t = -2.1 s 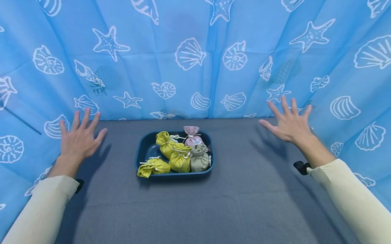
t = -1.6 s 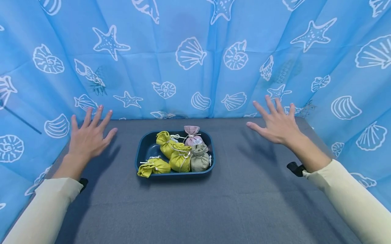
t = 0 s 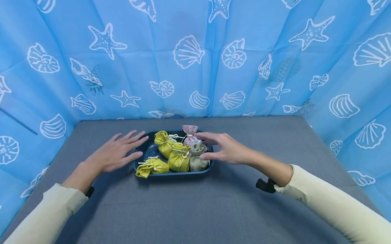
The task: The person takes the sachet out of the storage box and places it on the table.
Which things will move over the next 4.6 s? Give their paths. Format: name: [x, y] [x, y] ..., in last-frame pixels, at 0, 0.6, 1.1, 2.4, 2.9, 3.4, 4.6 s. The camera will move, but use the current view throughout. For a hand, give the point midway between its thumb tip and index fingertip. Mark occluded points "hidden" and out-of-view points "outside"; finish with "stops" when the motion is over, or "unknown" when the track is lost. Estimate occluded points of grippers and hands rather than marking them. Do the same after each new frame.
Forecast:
gray-green drawstring sachet: [198, 159] [198, 159] [198, 161] [233, 131] [238, 138] [237, 133] [237, 133]
right hand: [201, 146] [197, 148] [199, 149] [238, 117] [245, 124] [241, 121] [204, 123]

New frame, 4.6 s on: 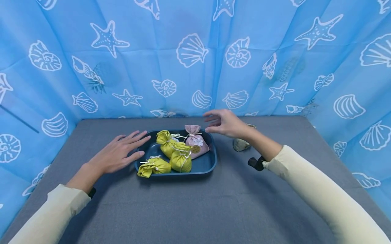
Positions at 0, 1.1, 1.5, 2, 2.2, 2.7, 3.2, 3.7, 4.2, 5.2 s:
pink drawstring sachet: [196, 142] [196, 143] [196, 144] [197, 146] [197, 143] [204, 127] [219, 122] [225, 126] [225, 132] [223, 124]
right hand: [207, 123] [195, 129] [195, 130] [197, 131] [199, 129] [210, 110] [226, 104] [233, 109] [232, 117] [213, 125]

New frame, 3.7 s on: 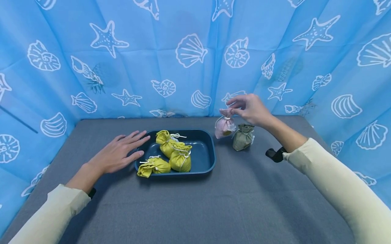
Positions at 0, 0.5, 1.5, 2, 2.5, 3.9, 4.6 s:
yellow drawstring sachet: [180, 159] [180, 159] [180, 159] [180, 159] [180, 159] [182, 158] [196, 141]
right hand: [232, 109] [231, 117] [212, 124] [195, 137] [185, 146] [182, 148] [197, 129]

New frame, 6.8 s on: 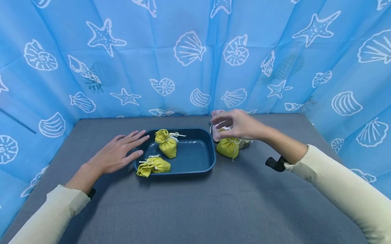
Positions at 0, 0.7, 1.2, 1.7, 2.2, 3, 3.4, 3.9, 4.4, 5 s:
yellow drawstring sachet: [155, 166] [155, 166] [155, 166] [155, 166] [155, 166] [151, 167] [159, 164] [173, 156] [187, 139] [214, 128]
right hand: [217, 130] [187, 141] [170, 151] [159, 159] [152, 165] [149, 164] [155, 158] [171, 145] [186, 127] [216, 111]

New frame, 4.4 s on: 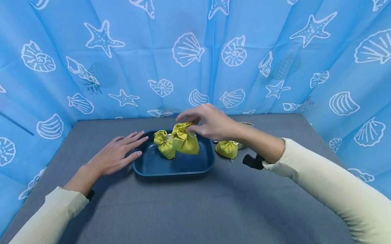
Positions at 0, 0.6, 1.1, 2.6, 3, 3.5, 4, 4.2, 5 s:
yellow drawstring sachet: [185, 140] [213, 129] [242, 126] [252, 153] stops
right hand: [184, 127] [214, 112] [245, 108] [252, 134] [239, 123] [212, 124] [188, 126] [180, 128] [165, 135]

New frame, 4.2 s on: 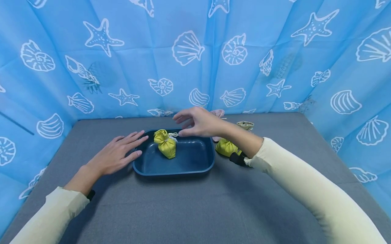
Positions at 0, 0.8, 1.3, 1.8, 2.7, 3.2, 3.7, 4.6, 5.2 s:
yellow drawstring sachet: [166, 144] [166, 144] [165, 144] [168, 145] [182, 133] [202, 124] [233, 117] [267, 122] [269, 132]
right hand: [180, 127] [165, 134] [164, 134] [169, 133] [183, 119] [205, 108] [239, 99] [276, 102] [278, 115]

